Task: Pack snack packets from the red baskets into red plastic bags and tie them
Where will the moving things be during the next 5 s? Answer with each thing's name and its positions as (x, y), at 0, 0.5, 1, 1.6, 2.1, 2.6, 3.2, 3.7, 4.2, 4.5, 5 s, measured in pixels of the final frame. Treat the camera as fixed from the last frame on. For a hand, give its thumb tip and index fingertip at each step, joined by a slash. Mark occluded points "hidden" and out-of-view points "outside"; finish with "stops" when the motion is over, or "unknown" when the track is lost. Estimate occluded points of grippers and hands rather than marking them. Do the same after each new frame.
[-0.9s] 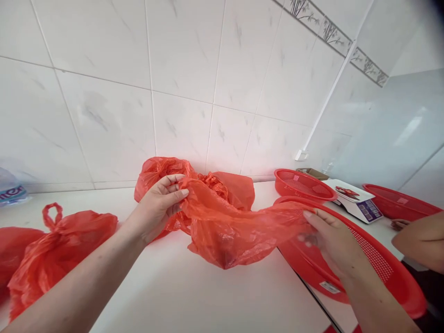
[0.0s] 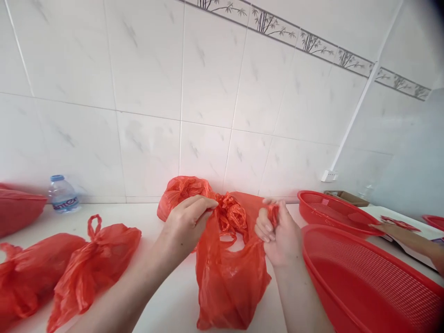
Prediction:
filled red plastic bag: (229, 282) (233, 274) (233, 276) (234, 278) (238, 273) (244, 283) (122, 210) (75, 235) (86, 230) stops
empty red plastic bag: (187, 243) (187, 243) (187, 243) (187, 243) (187, 243) (187, 243) (187, 243) (187, 243) (201, 249) (210, 241) (208, 249)
left hand: (208, 211)/(217, 209) (231, 224)/(235, 215) (220, 223)/(220, 230) (220, 238)/(223, 244) outside (218, 299)/(245, 270) (103, 219)/(118, 198) (124, 227)/(128, 215) unknown
right hand: (279, 199)/(265, 205) (231, 213)/(233, 234) (244, 218)/(227, 230) (237, 222)/(229, 222) (242, 233)/(241, 237) (245, 233)/(246, 242) (243, 235)/(244, 243) (242, 231)/(242, 242) (235, 256)/(236, 259) (258, 242)/(258, 239) (229, 252)/(221, 249)

